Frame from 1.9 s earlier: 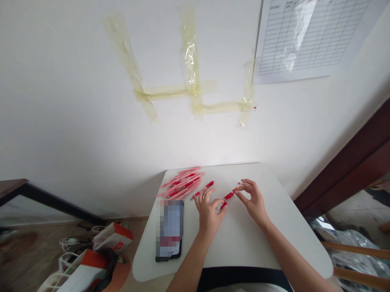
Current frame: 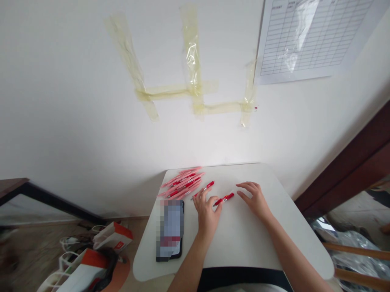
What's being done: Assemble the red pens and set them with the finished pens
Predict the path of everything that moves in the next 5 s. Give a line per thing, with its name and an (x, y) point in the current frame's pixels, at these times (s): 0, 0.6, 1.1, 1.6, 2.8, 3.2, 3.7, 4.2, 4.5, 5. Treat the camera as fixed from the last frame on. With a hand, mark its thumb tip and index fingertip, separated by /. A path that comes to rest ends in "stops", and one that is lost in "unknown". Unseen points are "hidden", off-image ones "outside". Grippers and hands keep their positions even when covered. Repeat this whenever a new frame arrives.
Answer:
red pen: (224, 200) (218, 199) (216, 199) (216, 199) (220, 200) (225, 199) stops
right hand: (238, 192)/(236, 187) (236, 198)/(232, 195) (244, 191)/(241, 191) (245, 190)/(242, 190) (239, 194)/(236, 195) (238, 195)/(235, 195) (237, 197)/(235, 196) (237, 197)/(234, 197) (238, 197)/(231, 196) (235, 198)/(231, 196)

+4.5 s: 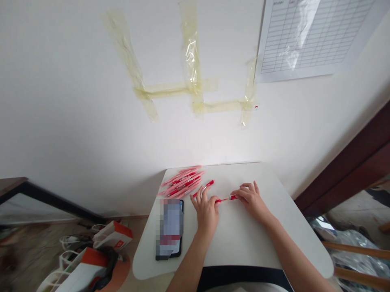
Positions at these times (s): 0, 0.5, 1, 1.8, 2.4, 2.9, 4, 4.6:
red pen: (226, 199) (226, 199) (226, 198) (227, 198) (227, 198) (227, 198) (227, 197) (236, 193)
left hand: (214, 203)/(218, 202) (216, 202)/(219, 201) (215, 202)/(218, 201) (215, 201)/(218, 200) (216, 201)/(219, 200) (216, 200)/(218, 200) (213, 201)/(218, 201) (223, 203)/(223, 199)
right hand: (238, 196)/(231, 195) (235, 197)/(231, 195) (234, 198)/(232, 197) (234, 198)/(234, 197) (235, 197)/(235, 197) (235, 197)/(235, 196) (236, 195)/(235, 195) (245, 186)/(242, 186)

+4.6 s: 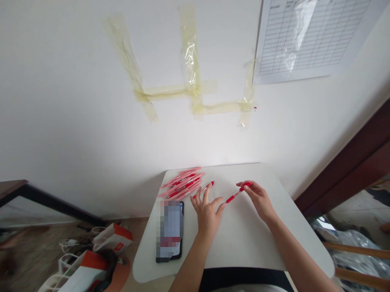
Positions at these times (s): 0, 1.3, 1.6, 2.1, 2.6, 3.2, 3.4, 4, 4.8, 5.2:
red pen: (236, 194) (246, 198) (246, 198) (246, 190) (246, 186) (246, 191) (246, 191) (260, 175) stops
left hand: (223, 204)/(224, 200) (213, 199)/(215, 196) (216, 201)/(216, 192) (221, 203)/(221, 196) (219, 202)/(220, 197) (219, 202)/(220, 198) (219, 202)/(220, 199) (220, 203)/(221, 201) (224, 208)/(223, 201) (222, 208)/(223, 200)
right hand: (245, 187)/(242, 187) (256, 182)/(257, 190) (257, 181)/(257, 190) (247, 186)/(247, 178) (241, 186)/(244, 190) (248, 194)/(251, 198) (247, 195)/(250, 199) (264, 178)/(263, 178) (262, 177)/(261, 175) (260, 177)/(262, 173)

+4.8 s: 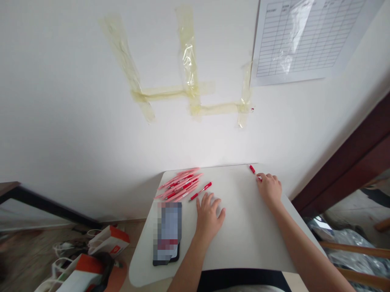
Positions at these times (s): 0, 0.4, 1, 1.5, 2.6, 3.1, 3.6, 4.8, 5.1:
red pen: (200, 191) (200, 191) (200, 191) (200, 191) (220, 199) (224, 206) stops
left hand: (222, 209)/(221, 202) (220, 209)/(221, 201) (221, 209)/(221, 200) (219, 206)/(218, 194) (213, 203)/(216, 204) (217, 208)/(220, 208) (211, 208)/(214, 204) stops
right hand: (259, 178)/(258, 176) (258, 177)/(259, 174) (233, 201)/(231, 187) (233, 202)/(231, 190) (235, 202)/(232, 189) (233, 205)/(228, 203) (235, 202)/(232, 203) (235, 203)/(233, 202) (234, 202)/(230, 199)

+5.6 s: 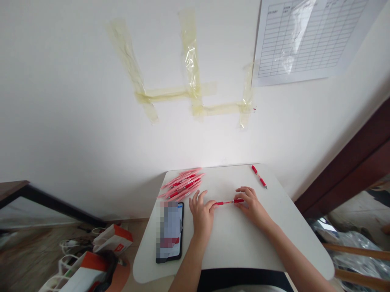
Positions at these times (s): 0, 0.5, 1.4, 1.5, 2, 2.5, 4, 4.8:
red pen: (227, 202) (227, 203) (227, 203) (227, 203) (228, 201) (228, 202) (228, 201) (215, 199)
left hand: (212, 205)/(216, 205) (213, 205)/(216, 204) (213, 205)/(216, 204) (213, 205)/(216, 204) (212, 205)/(216, 204) (212, 205)/(216, 204) (211, 204)/(215, 203) (207, 203)/(209, 201)
right hand: (237, 202)/(235, 201) (237, 201)/(234, 202) (238, 200)/(235, 204) (238, 200)/(235, 203) (236, 201)/(234, 197) (237, 201)/(234, 201) (239, 200)/(237, 200) (244, 194)/(243, 193)

